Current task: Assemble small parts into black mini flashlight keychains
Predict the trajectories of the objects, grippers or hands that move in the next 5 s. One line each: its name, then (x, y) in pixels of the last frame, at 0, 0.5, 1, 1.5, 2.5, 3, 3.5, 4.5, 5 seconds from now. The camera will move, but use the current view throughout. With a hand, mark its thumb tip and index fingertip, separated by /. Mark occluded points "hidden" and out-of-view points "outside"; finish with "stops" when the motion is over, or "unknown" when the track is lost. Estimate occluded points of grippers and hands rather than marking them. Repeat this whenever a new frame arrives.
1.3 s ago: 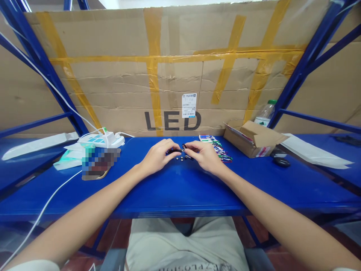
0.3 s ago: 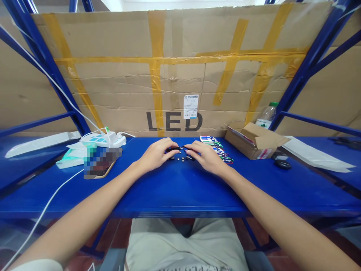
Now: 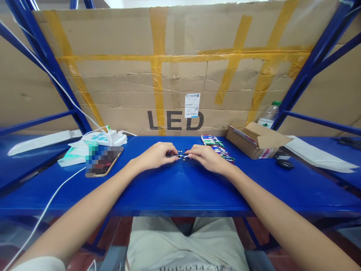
black mini flashlight with carabiner: (181, 155) (182, 169) (180, 173) stops
left hand: (178, 158)/(177, 157) (179, 173)/(176, 170) (180, 178)/(177, 174) (172, 158)/(170, 156) (173, 154)/(173, 153) (171, 153)/(170, 152) stops
right hand: (188, 155)/(183, 156) (188, 168)/(188, 171) (189, 176)/(191, 174) (187, 160)/(182, 159) (185, 163)/(184, 160) (179, 158)/(176, 156) (180, 159)/(178, 159) (179, 160)/(180, 160) (184, 156)/(181, 155)

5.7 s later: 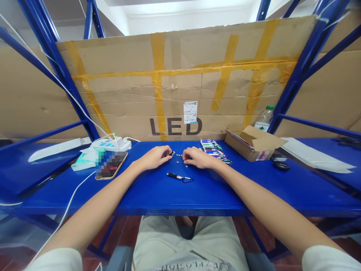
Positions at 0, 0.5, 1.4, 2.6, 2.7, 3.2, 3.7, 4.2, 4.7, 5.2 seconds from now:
silver button cell battery: hidden hidden hidden (183, 161) (183, 161) (180, 150) (178, 150) hidden hidden hidden
right hand: (185, 161)/(185, 161) (183, 161)/(184, 162) (185, 163)/(186, 165) (188, 165)/(184, 163) (188, 165)/(185, 163) (180, 153)/(181, 150) (180, 153)/(178, 149) (179, 151)/(178, 147) (182, 148)/(180, 148) (181, 153)/(178, 154)

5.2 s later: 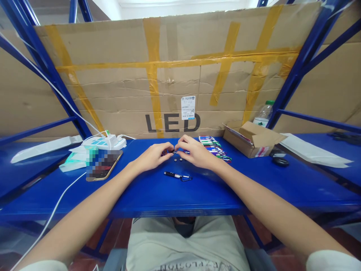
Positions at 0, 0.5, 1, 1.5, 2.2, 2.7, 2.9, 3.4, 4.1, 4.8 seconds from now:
silver button cell battery: (180, 159) (181, 159) (180, 158) (177, 150) hidden hidden hidden hidden hidden hidden
right hand: (179, 151)/(175, 152) (183, 159)/(182, 161) (180, 158)/(181, 160) (179, 150)/(177, 150) (177, 152)/(173, 153) (176, 151)/(173, 152) (176, 149)/(174, 150) (180, 147)/(173, 148) (179, 157)/(174, 156) (178, 162)/(179, 163)

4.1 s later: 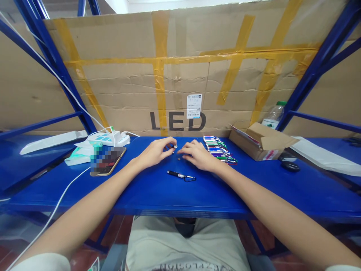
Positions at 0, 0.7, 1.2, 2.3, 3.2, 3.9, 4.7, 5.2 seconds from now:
flashlight end cap with black carabiner: hidden hidden (192, 157) (192, 157) (192, 157) (192, 155) (185, 151) (183, 151)
silver button cell battery: (179, 159) (180, 158) (182, 146) hidden hidden hidden hidden hidden
right hand: (183, 156)/(177, 155) (182, 161)/(183, 163) (184, 146)/(183, 146) (181, 149)/(182, 152) (189, 156)/(189, 158) (191, 150)/(190, 153) (183, 148)/(184, 149) (184, 149)/(184, 152)

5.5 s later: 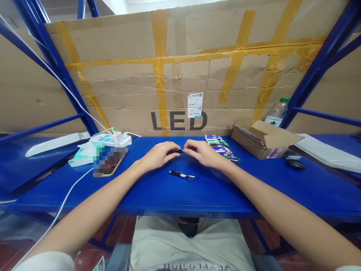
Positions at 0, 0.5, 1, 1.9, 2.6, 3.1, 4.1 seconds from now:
left hand: (180, 154)/(181, 151) (179, 153)/(181, 150) (177, 147)/(180, 147) (179, 151)/(180, 149) stops

